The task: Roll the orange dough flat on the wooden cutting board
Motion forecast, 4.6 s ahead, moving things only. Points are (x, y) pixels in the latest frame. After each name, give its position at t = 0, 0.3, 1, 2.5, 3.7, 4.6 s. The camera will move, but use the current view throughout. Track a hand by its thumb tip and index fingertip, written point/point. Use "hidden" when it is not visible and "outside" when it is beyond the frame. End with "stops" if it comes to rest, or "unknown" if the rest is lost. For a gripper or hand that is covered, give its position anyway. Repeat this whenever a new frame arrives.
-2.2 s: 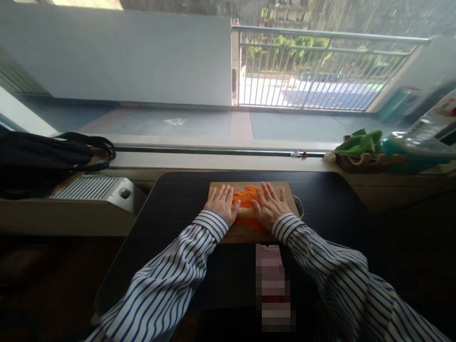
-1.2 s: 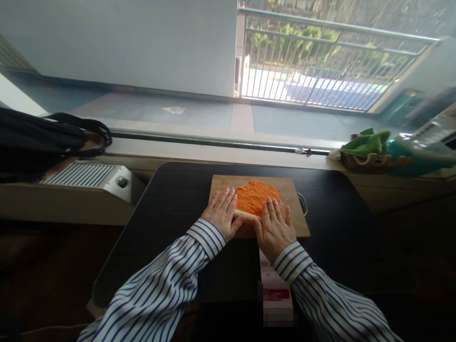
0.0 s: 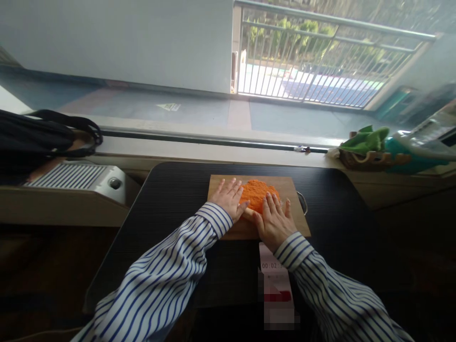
wooden rolling pin: (249, 214) (248, 219) (249, 216) (265, 218) (271, 215) (270, 214)
left hand: (249, 202)/(244, 188) (244, 209)/(242, 193) (248, 201)/(246, 185) (256, 198)/(248, 182) (267, 192)/(261, 177) (269, 194)/(261, 179)
right hand: (256, 214)/(264, 198) (251, 225)/(258, 206) (253, 217)/(261, 201) (281, 227)/(277, 221) (286, 217)/(290, 203) (283, 215)/(290, 201)

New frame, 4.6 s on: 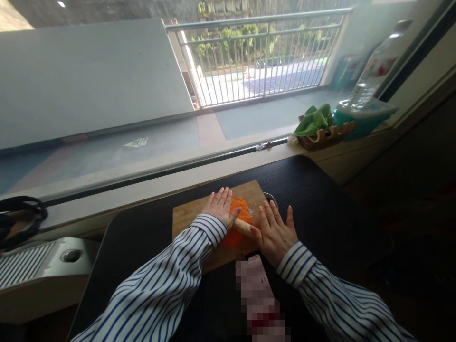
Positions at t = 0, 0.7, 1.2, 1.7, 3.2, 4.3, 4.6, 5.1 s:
wooden rolling pin: (244, 228) (245, 230) (248, 216) (241, 223) (238, 219) (242, 217) (241, 211) (242, 218)
left hand: (238, 207)/(230, 193) (237, 212)/(230, 196) (240, 196)/(233, 185) (230, 225)/(225, 208) (228, 215)/(219, 200) (233, 210)/(228, 193) (232, 198)/(229, 183) (235, 212)/(229, 194)
right hand: (254, 226)/(259, 207) (254, 229)/(257, 211) (261, 203)/(264, 190) (260, 215)/(261, 201) (257, 207)/(254, 192) (252, 205)/(252, 191) (251, 192)/(250, 180) (252, 207)/(252, 193)

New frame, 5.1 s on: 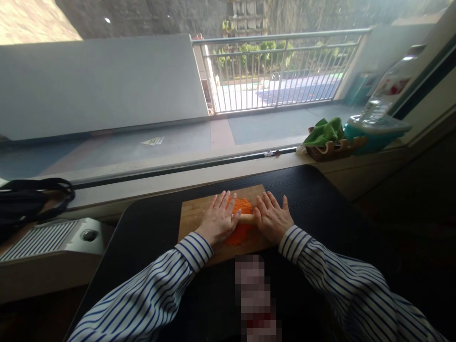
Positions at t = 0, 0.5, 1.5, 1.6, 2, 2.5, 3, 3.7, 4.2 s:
wooden rolling pin: (246, 219) (247, 211) (245, 205) (245, 206) (248, 215) (244, 206) (245, 207) (238, 205) (245, 208)
left hand: (240, 212)/(236, 195) (241, 196)/(238, 183) (240, 190)/(236, 178) (240, 191)/(236, 179) (243, 211)/(236, 193) (237, 193)/(232, 182) (241, 203)/(233, 191) (227, 194)/(221, 186) (239, 209)/(231, 195)
right hand: (257, 209)/(257, 196) (257, 193)/(256, 183) (254, 185)/(255, 176) (254, 187)/(254, 178) (255, 205)/(255, 194) (250, 186)/(248, 178) (252, 194)/(250, 185) (242, 184)/(237, 177) (250, 194)/(245, 183)

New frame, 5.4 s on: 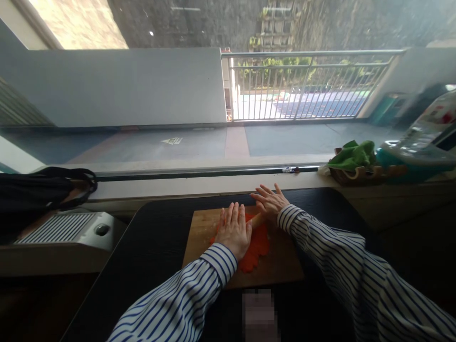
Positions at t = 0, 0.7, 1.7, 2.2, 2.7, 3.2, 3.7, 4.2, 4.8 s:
wooden rolling pin: (254, 221) (247, 218) (245, 218) (259, 224) (254, 220) (257, 226) (256, 224) (258, 225) (260, 229)
left hand: (250, 222)/(243, 207) (240, 214)/(234, 201) (239, 213)/(231, 201) (259, 237)/(253, 217) (251, 217)/(242, 203) (250, 222)/(241, 209) (247, 213)/(237, 204) (248, 216)/(240, 203) (251, 223)/(241, 209)
right hand: (258, 203)/(251, 195) (245, 193)/(239, 188) (243, 193)/(240, 193) (268, 210)/(267, 199) (263, 201)/(262, 192) (270, 216)/(272, 205) (267, 209)/(268, 200) (269, 213)/(272, 202) (272, 222)/(272, 211)

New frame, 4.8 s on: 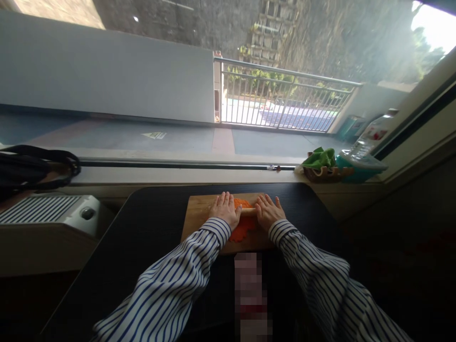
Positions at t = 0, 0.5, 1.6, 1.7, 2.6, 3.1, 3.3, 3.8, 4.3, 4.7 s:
left hand: (240, 206)/(231, 196) (238, 202)/(230, 193) (239, 203)/(228, 195) (240, 205)/(230, 195) (243, 215)/(234, 200) (243, 204)/(232, 194) (242, 203)/(230, 195) (245, 213)/(236, 201) (244, 209)/(232, 197) (246, 214)/(235, 201)
right hand: (257, 205)/(257, 198) (254, 199)/(253, 190) (249, 195)/(249, 190) (250, 197)/(250, 191) (255, 216)/(260, 204) (251, 196)/(251, 189) (251, 195)/(249, 189) (255, 208)/(257, 197) (251, 197)/(251, 188) (254, 204)/(255, 195)

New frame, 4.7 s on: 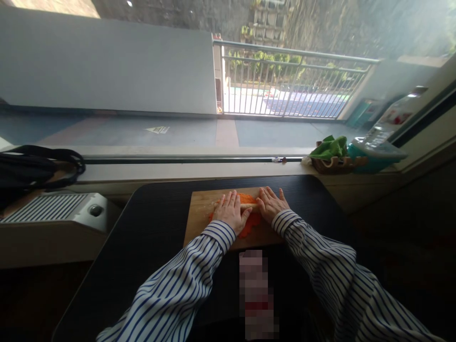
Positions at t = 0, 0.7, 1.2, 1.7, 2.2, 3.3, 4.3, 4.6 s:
wooden rolling pin: (250, 207) (249, 215) (227, 228) (222, 224) (222, 227) (223, 220) (222, 222) (223, 216)
left hand: (250, 208)/(238, 195) (240, 218)/(241, 208) (209, 235)/(209, 229) (202, 233)/(203, 224) (207, 214)/(204, 209) (209, 201)/(204, 190) (210, 204)/(204, 192) (213, 192)/(208, 179)
right hand: (258, 199)/(259, 189) (265, 221)/(261, 212) (245, 229)/(242, 221) (240, 225)/(236, 218) (233, 210)/(230, 206) (232, 206)/(231, 196) (230, 214)/(231, 202) (233, 204)/(234, 195)

